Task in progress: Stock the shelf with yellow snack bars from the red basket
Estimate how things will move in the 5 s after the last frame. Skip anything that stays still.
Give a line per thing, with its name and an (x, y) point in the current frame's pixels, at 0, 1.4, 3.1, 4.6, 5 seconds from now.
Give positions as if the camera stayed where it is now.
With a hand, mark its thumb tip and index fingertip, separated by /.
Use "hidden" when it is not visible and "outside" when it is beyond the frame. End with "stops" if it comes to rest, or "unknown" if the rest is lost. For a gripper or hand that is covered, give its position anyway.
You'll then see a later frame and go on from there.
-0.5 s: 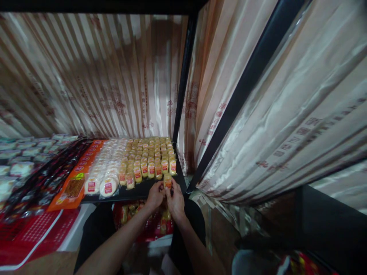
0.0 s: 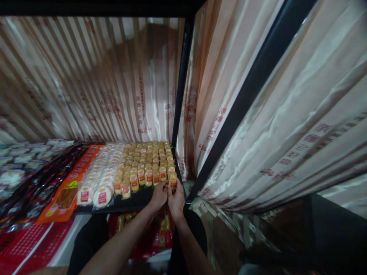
left hand: (166, 190)/(171, 183) (163, 186)/(168, 177) unknown

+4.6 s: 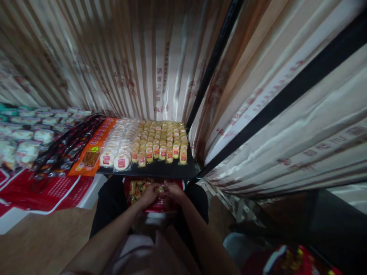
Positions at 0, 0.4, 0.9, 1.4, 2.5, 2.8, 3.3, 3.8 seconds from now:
yellow snack bar with red label: (162, 189) (163, 189) (172, 178) (178, 161) (177, 156) (177, 154) stops
left hand: (160, 194)/(163, 189) (159, 185)/(162, 183) (169, 171)/(171, 168) (170, 165)/(175, 158) (168, 166)/(173, 161) (174, 166)/(176, 163) (174, 162)/(177, 159) (175, 161)/(179, 158)

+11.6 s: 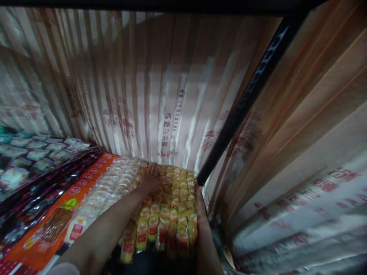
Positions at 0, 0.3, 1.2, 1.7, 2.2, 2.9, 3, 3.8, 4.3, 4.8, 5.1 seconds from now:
yellow snack bar with red label: (193, 231) (193, 231) (193, 231) (195, 225) (193, 219) (194, 216) (195, 217) (194, 226) (194, 224) (195, 225) (198, 230)
yellow snack bar with red label: (183, 241) (183, 241) (183, 241) (183, 224) (183, 221) (183, 221) (183, 221) (183, 233) (182, 231) (182, 226) (182, 228)
left hand: (162, 176)/(157, 167) (191, 190)/(187, 178) (197, 193)/(194, 181) (183, 256)/(198, 238) (184, 248)/(200, 236) (189, 248)/(198, 237) (191, 248)/(198, 236) (173, 265)/(183, 249) (172, 265)/(182, 251) (178, 264)/(185, 247) (177, 262)/(185, 245)

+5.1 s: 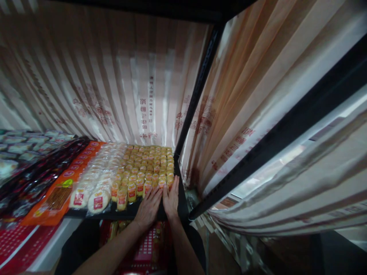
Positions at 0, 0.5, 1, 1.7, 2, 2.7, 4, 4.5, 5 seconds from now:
left hand: (159, 204)/(164, 194) (152, 208)/(160, 198) (153, 208)/(157, 197) (149, 203)/(156, 191) (146, 205)/(150, 192) (148, 202)/(152, 191) (140, 200)/(142, 186) (134, 207)/(135, 192) (133, 204)/(135, 189)

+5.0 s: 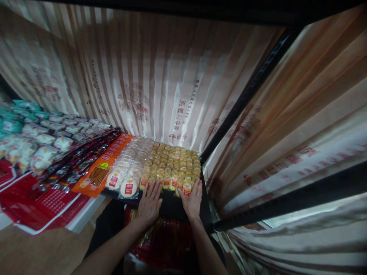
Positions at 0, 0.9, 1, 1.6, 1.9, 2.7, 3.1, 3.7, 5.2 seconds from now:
yellow snack bar with red label: (196, 180) (196, 180) (196, 180) (196, 180) (196, 180) (196, 180) (196, 180) (193, 188) (197, 193)
left hand: (159, 199)/(162, 185) (150, 194)/(152, 184) (148, 192)/(152, 182) (153, 189)/(152, 178) (160, 186)/(160, 173) (161, 186)/(163, 175) (160, 196)/(167, 187) (176, 206)/(185, 198) (143, 226)/(144, 224)
right hand: (180, 189)/(198, 180) (180, 189)/(197, 180) (180, 189)/(197, 180) (180, 188)/(197, 179) (180, 188)/(197, 179) (182, 189)/(200, 181) (191, 198)/(194, 189) (191, 195)/(196, 194) unknown

